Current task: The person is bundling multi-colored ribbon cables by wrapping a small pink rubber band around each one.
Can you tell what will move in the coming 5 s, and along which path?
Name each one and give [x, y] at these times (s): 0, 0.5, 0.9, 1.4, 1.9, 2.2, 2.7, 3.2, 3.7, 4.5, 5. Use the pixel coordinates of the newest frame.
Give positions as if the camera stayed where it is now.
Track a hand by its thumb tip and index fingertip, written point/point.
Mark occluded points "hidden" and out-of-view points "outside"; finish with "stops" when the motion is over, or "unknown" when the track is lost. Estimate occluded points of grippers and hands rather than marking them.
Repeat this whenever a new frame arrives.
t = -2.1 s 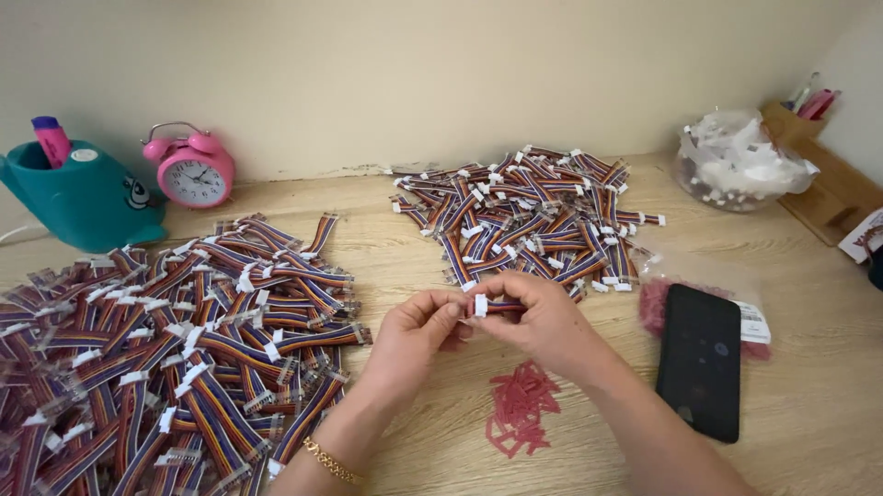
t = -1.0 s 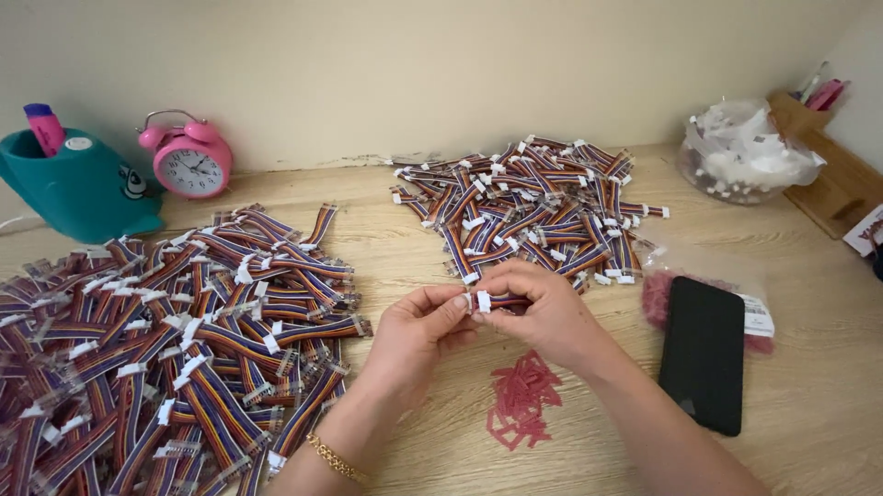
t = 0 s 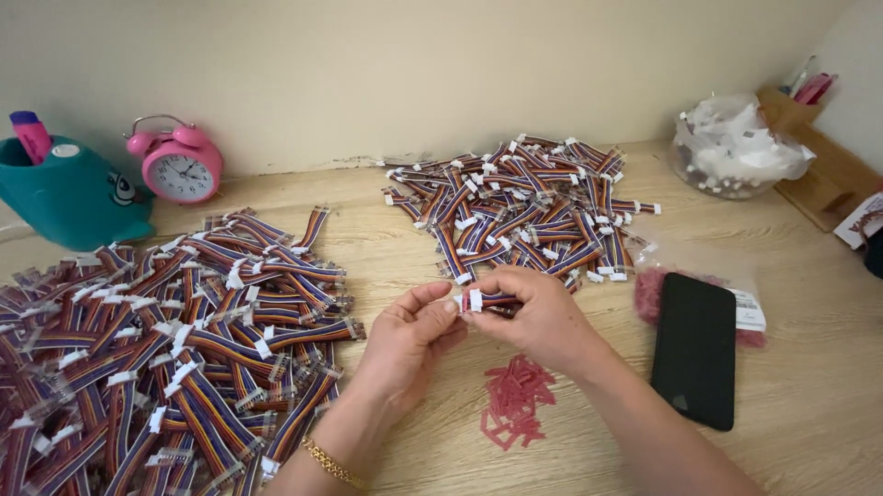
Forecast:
multicolored ribbon cable with white connector: [497, 299] [494, 301] [493, 301] [487, 303] [489, 303] [480, 308] [473, 308] [470, 308] [471, 306] [546, 247] [470, 282]
multicolored ribbon cable with white connector: [462, 303] [460, 305] [460, 304] [455, 305] [454, 297] [454, 305] [453, 304] [452, 302] [453, 303] [409, 245] [277, 238]
left hand: [454, 307]/[447, 290] [453, 306]/[454, 291] [454, 307]/[453, 295] [451, 305]/[451, 290] [443, 299]/[446, 286] [452, 307]/[457, 296] [454, 304]/[461, 295] [447, 302]/[455, 289] [452, 305]/[462, 293] [375, 263]/[367, 247] [219, 234]/[223, 201]
right hand: [466, 318]/[461, 300] [468, 319]/[459, 303] [462, 318]/[456, 299] [462, 321]/[455, 291] [478, 302]/[482, 318] [476, 307]/[485, 323] [472, 307]/[477, 322] [470, 310]/[473, 319] [474, 308]/[477, 320] [529, 258]/[527, 249] [472, 290]/[458, 279]

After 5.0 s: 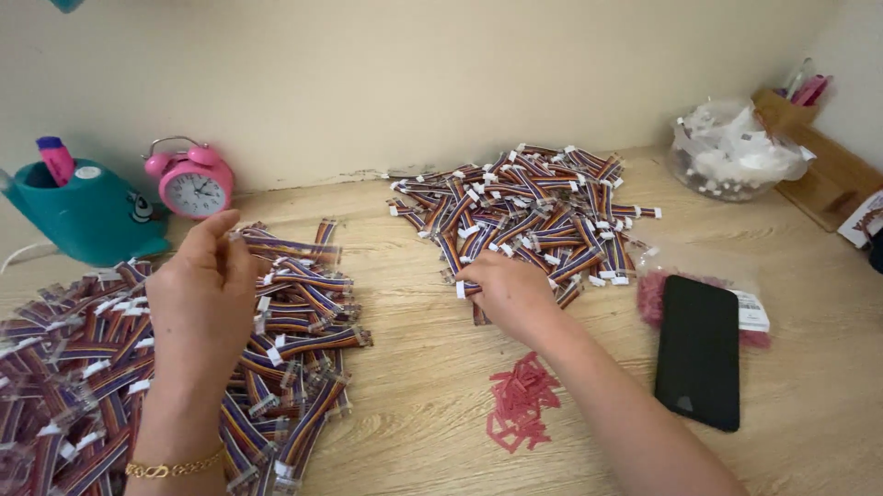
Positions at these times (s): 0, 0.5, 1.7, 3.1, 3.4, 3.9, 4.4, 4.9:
multicolored ribbon cable with white connector: [473, 288] [485, 269] [530, 341] [523, 343] [525, 343] [519, 276] [504, 305] [503, 307]
multicolored ribbon cable with white connector: hidden hidden [448, 269] [464, 277] [465, 277] [468, 294] [467, 312] [475, 324]
small pink band: hidden hidden hidden hidden hidden [494, 281] [476, 309] [472, 306]
left hand: [232, 245]/[236, 215] [295, 262]/[288, 229] [408, 280]/[412, 277] [422, 299]/[431, 286] [424, 297]/[433, 286] [438, 303]/[445, 294] [453, 303]/[440, 293] [466, 307]/[474, 311]
right hand: [475, 296]/[461, 285] [471, 279]/[463, 266] [527, 359]/[528, 349] [527, 354]/[514, 352] [525, 352]/[508, 353] [498, 287]/[484, 293] [482, 325]/[480, 256] [481, 325]/[479, 276]

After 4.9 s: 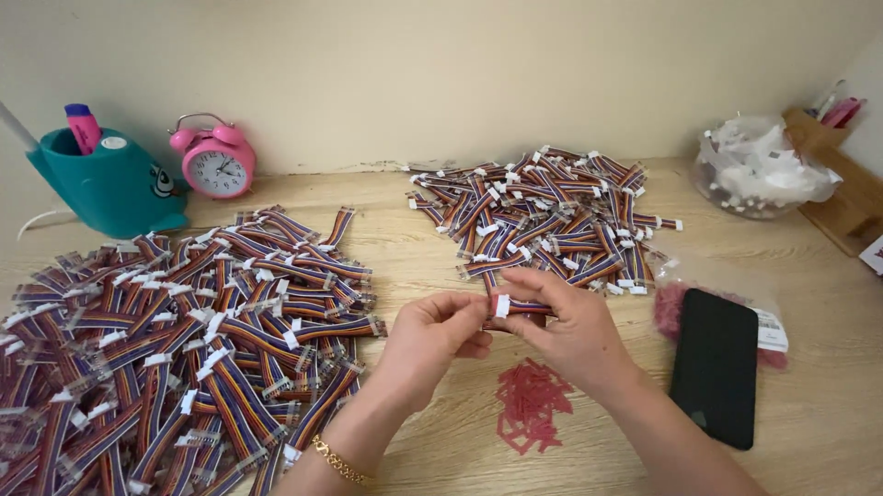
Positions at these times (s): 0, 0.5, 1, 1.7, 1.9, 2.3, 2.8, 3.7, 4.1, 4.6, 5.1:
multicolored ribbon cable with white connector: [524, 307] [548, 300] [536, 322] [529, 323] [529, 324] [527, 326] [533, 320] [533, 320] [533, 321] stops
left hand: [486, 304]/[494, 310] [481, 302]/[482, 313] [488, 313]/[493, 318] [474, 312]/[468, 291] [477, 316]/[470, 294] [475, 315]/[470, 294] [473, 312]/[467, 291] [478, 314]/[472, 295] [476, 315]/[470, 294] stops
right hand: [500, 323]/[502, 274] [517, 308]/[507, 288] [496, 326]/[488, 301] [493, 326]/[490, 304] [492, 326]/[489, 307] [494, 325]/[490, 309] [496, 320]/[489, 297] [489, 324]/[484, 302] stops

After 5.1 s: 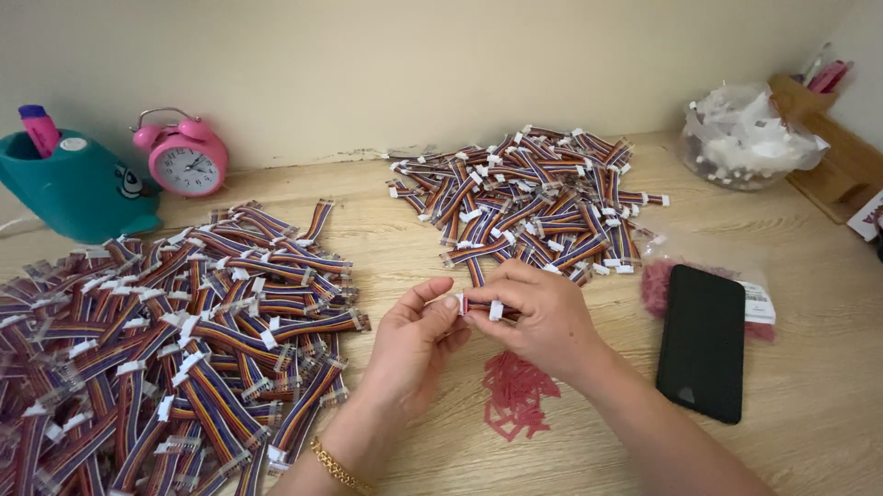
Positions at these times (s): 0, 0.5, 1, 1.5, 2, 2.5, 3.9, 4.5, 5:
multicolored ribbon cable with white connector: [509, 313] [505, 313] [500, 307] [488, 303] [481, 306] [479, 306] [487, 252] [514, 238] [530, 251]
multicolored ribbon cable with white connector: [476, 304] [475, 305] [469, 290] [469, 298] [471, 302] [468, 306] [280, 279] stops
left hand: [454, 302]/[447, 285] [459, 302]/[455, 283] [442, 293]/[444, 277] [455, 298]/[461, 284] [463, 302]/[469, 295] [464, 306]/[470, 298] [237, 240]/[231, 210] [467, 303]/[466, 280] [456, 301]/[460, 288]
right hand: [466, 313]/[462, 292] [471, 312]/[461, 296] [472, 313]/[493, 325] [492, 304]/[490, 317] [486, 309]/[503, 325] [481, 311]/[506, 329] [491, 260]/[483, 252] [496, 250]/[499, 255] [509, 251]/[513, 256]

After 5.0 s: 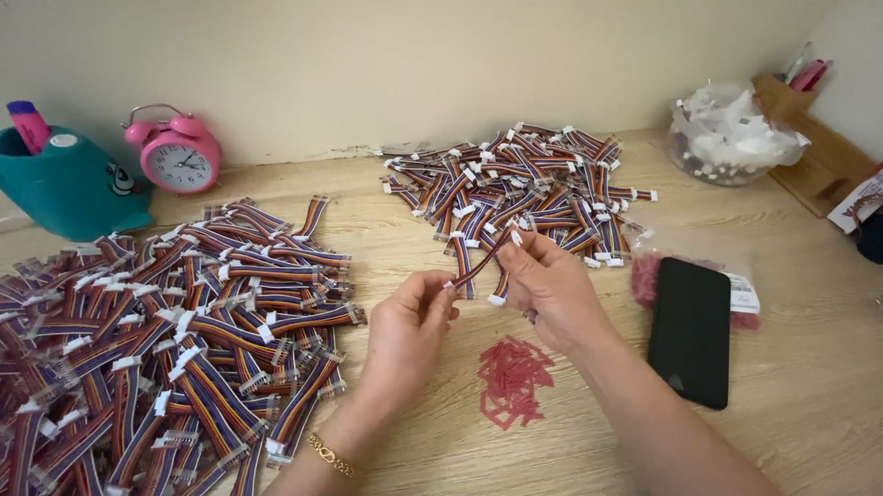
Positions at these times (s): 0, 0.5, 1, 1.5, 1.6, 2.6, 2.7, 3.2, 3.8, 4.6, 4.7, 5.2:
multicolored ribbon cable with white connector: [521, 242] [536, 250] [539, 253] [543, 256] [550, 284] [542, 348] [545, 349] [546, 342] [504, 271] [478, 298] [480, 296] [492, 306]
multicolored ribbon cable with white connector: [480, 265] [483, 266] [480, 273] [483, 277] [470, 261] [474, 274] [473, 275] [472, 276] [463, 288] [459, 308] [460, 306] [459, 316]
small pink band: hidden hidden hidden hidden hidden hidden hidden hidden [484, 286] [468, 293] [466, 294] [456, 298]
left hand: [450, 293]/[454, 281] [447, 290]/[453, 275] [450, 288]/[453, 284] [458, 293]/[456, 284] [435, 282]/[436, 276] [442, 294]/[441, 285] [440, 293]/[441, 285] [441, 290]/[440, 284] [440, 289]/[441, 277] [456, 296]/[462, 288] [454, 293]/[460, 288] [460, 305]/[463, 314]
right hand: [501, 243]/[506, 248] [507, 240]/[510, 254] [515, 241]/[505, 260] [516, 248]/[528, 279] [524, 310]/[533, 309] [538, 357]/[537, 354] [534, 361]/[530, 349] [535, 357]/[536, 352] [482, 282]/[482, 285] [470, 305]/[454, 287] [469, 307]/[455, 287] [473, 321]/[456, 301]

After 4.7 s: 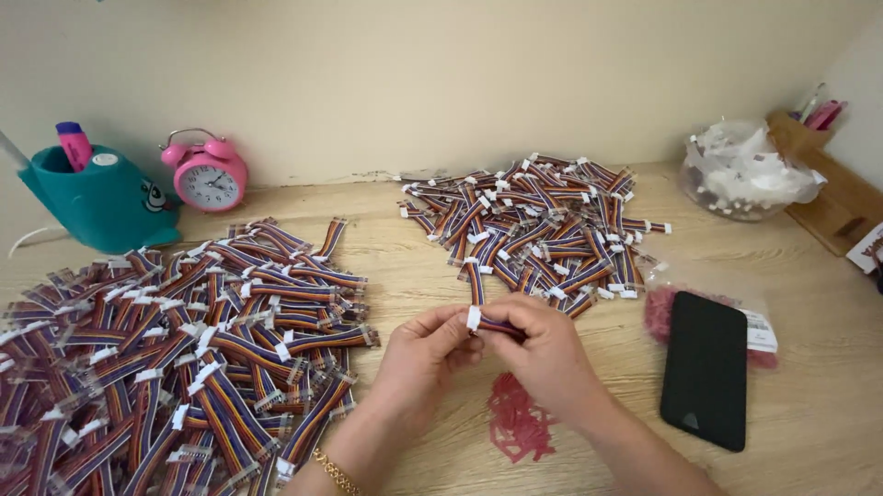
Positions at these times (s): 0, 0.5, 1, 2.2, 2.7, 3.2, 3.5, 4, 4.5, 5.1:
multicolored ribbon cable with white connector: [495, 324] [507, 335] [507, 347] [515, 328] [512, 329] [512, 324] [514, 325] [506, 329] [510, 326] [498, 321]
multicolored ribbon cable with white connector: [475, 333] [473, 343] [478, 355] [480, 335] [477, 330] [476, 326] [480, 327] [475, 328] [478, 327] [466, 321]
left hand: [469, 320]/[475, 315] [475, 332]/[477, 341] [481, 347]/[479, 359] [469, 329]/[464, 312] [466, 326]/[458, 308] [464, 323]/[467, 314] [469, 326]/[470, 318] [465, 326]/[461, 312] [464, 322]/[453, 308] [455, 319]/[459, 307]
right hand: [484, 335]/[471, 314] [487, 349]/[470, 328] [489, 361]/[473, 336] [481, 351]/[482, 332] [478, 345]/[477, 325] [478, 340]/[474, 316] [478, 342]/[479, 320] [479, 342]/[475, 320] [478, 341]/[475, 322] [477, 346]/[467, 306]

